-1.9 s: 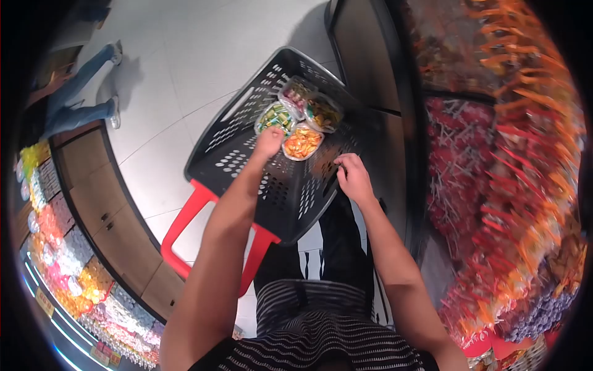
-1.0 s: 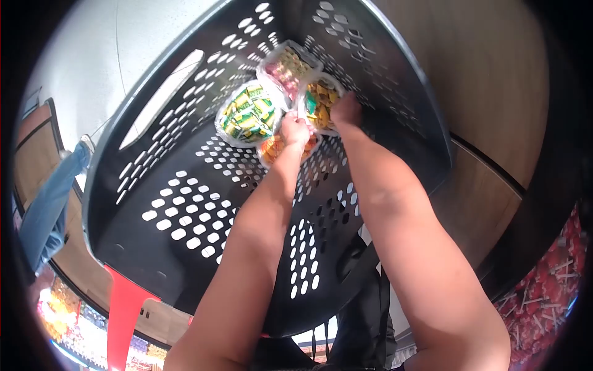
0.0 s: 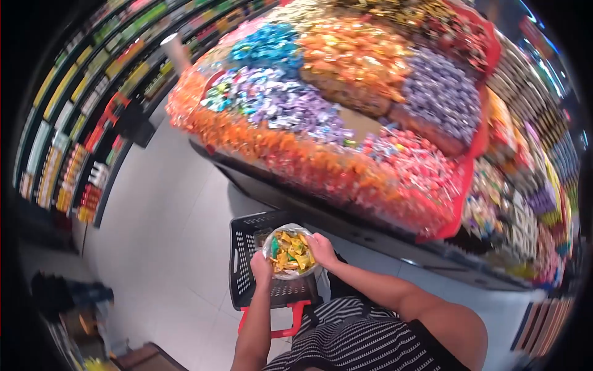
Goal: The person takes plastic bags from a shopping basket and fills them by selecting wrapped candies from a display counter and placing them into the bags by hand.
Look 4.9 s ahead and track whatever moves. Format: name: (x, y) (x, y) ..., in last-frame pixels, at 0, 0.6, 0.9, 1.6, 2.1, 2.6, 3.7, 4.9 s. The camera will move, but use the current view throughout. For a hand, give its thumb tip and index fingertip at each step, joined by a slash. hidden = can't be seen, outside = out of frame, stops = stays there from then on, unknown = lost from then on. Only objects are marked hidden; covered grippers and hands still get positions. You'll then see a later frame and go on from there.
plastic bag of yellow candies: (292, 252) (398, 250) (437, 177) (440, 149) (440, 159) stops
handful of yellow and green wrapped candies: hidden hidden hidden hidden hidden hidden (386, 163) (367, 160)
left hand: (264, 255)/(266, 258) (369, 234)/(370, 245) (419, 149)/(417, 155) (424, 125)/(417, 136) (426, 137)/(424, 143) (387, 174)/(388, 177) (389, 166)/(394, 159) (364, 151)/(378, 151)
right hand: (307, 237)/(310, 244) (427, 239)/(422, 250) (467, 173)/(461, 179) (466, 155)/(467, 150) (464, 168)/(471, 165) (454, 189)/(457, 183) (426, 171)/(430, 153) (445, 154)/(449, 145)

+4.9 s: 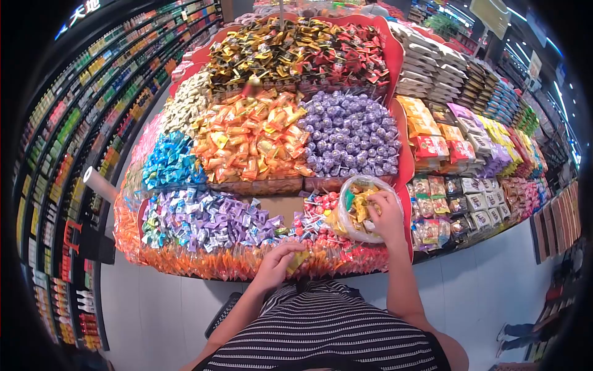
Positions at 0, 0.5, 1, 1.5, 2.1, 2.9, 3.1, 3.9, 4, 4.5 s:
plastic bag of yellow candies: (367, 209) (367, 209) (367, 209) (367, 209) (367, 209) (371, 210) (369, 210) (366, 209) (366, 209) (360, 233)
handful of yellow and green wrapped candies: (296, 259) (319, 252) (315, 244) (317, 235) (326, 242) (381, 210) (385, 212) hidden hidden hidden
left hand: (291, 252)/(303, 246) (309, 239)/(325, 238) (308, 243)/(317, 234) (311, 247)/(314, 229) (315, 241)/(320, 231) (374, 219)/(383, 205) (378, 222)/(384, 213) (342, 203)/(340, 209) (342, 203)/(341, 209) (307, 256)/(321, 251)
right hand: (370, 208)/(371, 198) (359, 229)/(360, 219) (320, 251)/(322, 241) (314, 259)/(314, 251) (320, 261)/(326, 240) (393, 224)/(405, 207) (400, 230)/(410, 215) (395, 199)/(400, 196) (394, 199)/(397, 198) (391, 209)/(384, 211)

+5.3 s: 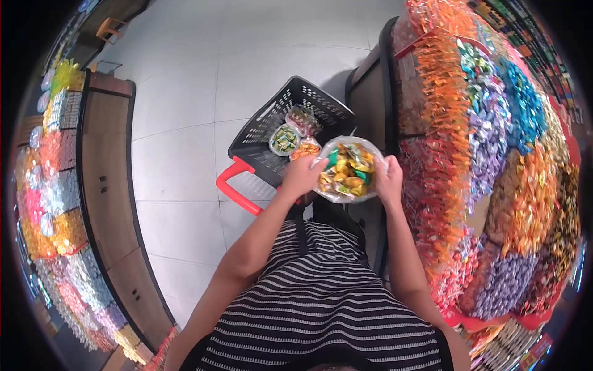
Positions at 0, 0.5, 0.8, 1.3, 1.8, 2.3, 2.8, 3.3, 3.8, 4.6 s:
plastic bag of yellow candies: (348, 170) (313, 141) (318, 138) (320, 133) (320, 133) stops
plastic bag of orange candies: (305, 151) (305, 151) (305, 151) (305, 151) (305, 151) (304, 152) (305, 155) (303, 153) (304, 153) (324, 150)
left hand: (327, 163)/(317, 172) (302, 156)/(293, 157) (310, 151)/(306, 151) (315, 142)/(315, 142) (311, 146)/(308, 145) (295, 158)/(287, 152) (295, 156)/(288, 155) (289, 153)/(286, 155) (289, 154)/(286, 154) (299, 137)/(299, 132)
right hand: (375, 159)/(380, 169) (320, 123)/(325, 122) (321, 124)/(327, 122) (320, 121)/(323, 123) (323, 126)/(320, 122) (314, 151)/(316, 145) (313, 148)/(313, 144) (313, 143)/(313, 141) (315, 142)/(318, 143) (354, 138)/(356, 145)

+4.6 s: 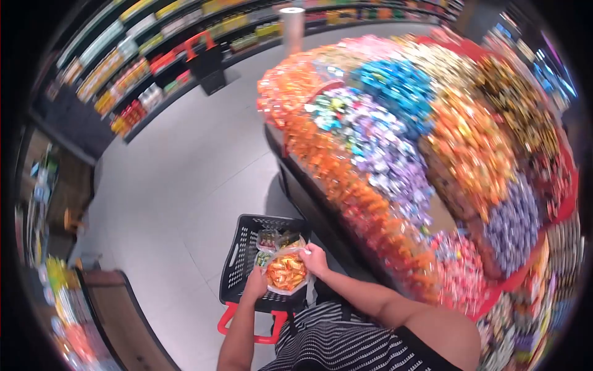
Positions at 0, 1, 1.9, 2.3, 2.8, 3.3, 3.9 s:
plastic bag of orange candies: (286, 272) (457, 329) (478, 277) (476, 283) stops
left hand: (262, 275)/(260, 271) (436, 326)/(451, 315) (480, 251)/(484, 243) (439, 261)/(442, 255) (276, 300)/(277, 302) (303, 255)/(303, 257) (468, 272)/(468, 272)
right hand: (299, 251)/(305, 252) (489, 313)/(489, 314) (498, 278)/(498, 282) (491, 306)/(494, 303) (424, 293)/(424, 289) (435, 293)/(436, 289) (448, 322)/(450, 317)

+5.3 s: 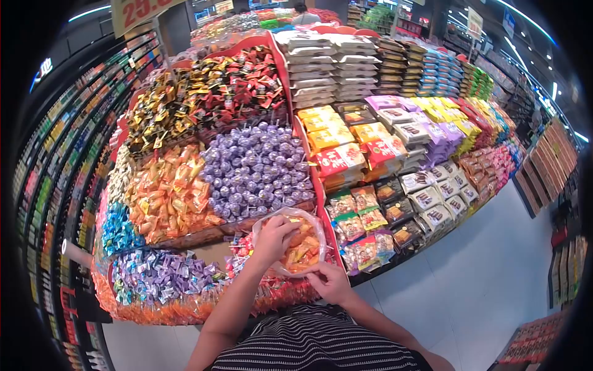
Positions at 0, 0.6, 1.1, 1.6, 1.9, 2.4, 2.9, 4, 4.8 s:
plastic bag of orange candies: (295, 243) (283, 246) (284, 246) (288, 244) stops
handful of orange wrapped candies: hidden (240, 270) (227, 304) (232, 308) (236, 312) (187, 251) (203, 261) (193, 257) (193, 257)
left hand: (296, 234)/(299, 225) (227, 266)/(236, 266) (208, 287)/(217, 291) (213, 292)/(233, 291) (228, 292)/(236, 286) (191, 249)/(184, 240) (207, 273)/(201, 249) (237, 301)/(242, 285) (234, 295)/(243, 295)
right hand: (309, 276)/(304, 272) (291, 264)/(287, 239) (298, 242)/(295, 230) (278, 268)/(269, 255) (241, 319)/(229, 300) (286, 255)/(288, 233) (278, 253)/(272, 231) (242, 315)/(238, 298) (293, 270)/(286, 254)

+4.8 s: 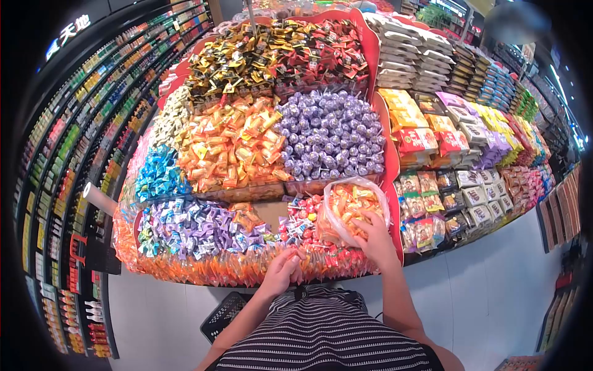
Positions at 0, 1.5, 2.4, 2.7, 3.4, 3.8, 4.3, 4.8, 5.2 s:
handful of orange wrapped candies: (295, 264) (299, 218) (279, 205) (264, 207) (266, 209) (261, 205) stops
orange wrapped candy: hidden hidden hidden hidden hidden hidden (364, 197) (295, 225) (284, 222)
left hand: (296, 256)/(303, 258) (285, 216)/(297, 213) (294, 221)/(294, 208) (271, 214)/(267, 207) (272, 221)/(270, 203) (297, 230)/(297, 222) (294, 227)/(297, 217) (307, 232)/(310, 213) (291, 224)/(289, 213)
right hand: (356, 239)/(353, 222) (307, 216)/(303, 210) (306, 222)/(300, 215) (352, 197)/(353, 184) (344, 210)/(345, 187) (343, 209)/(346, 189) (359, 196)/(360, 191) (308, 230)/(309, 225) (337, 212)/(338, 195)

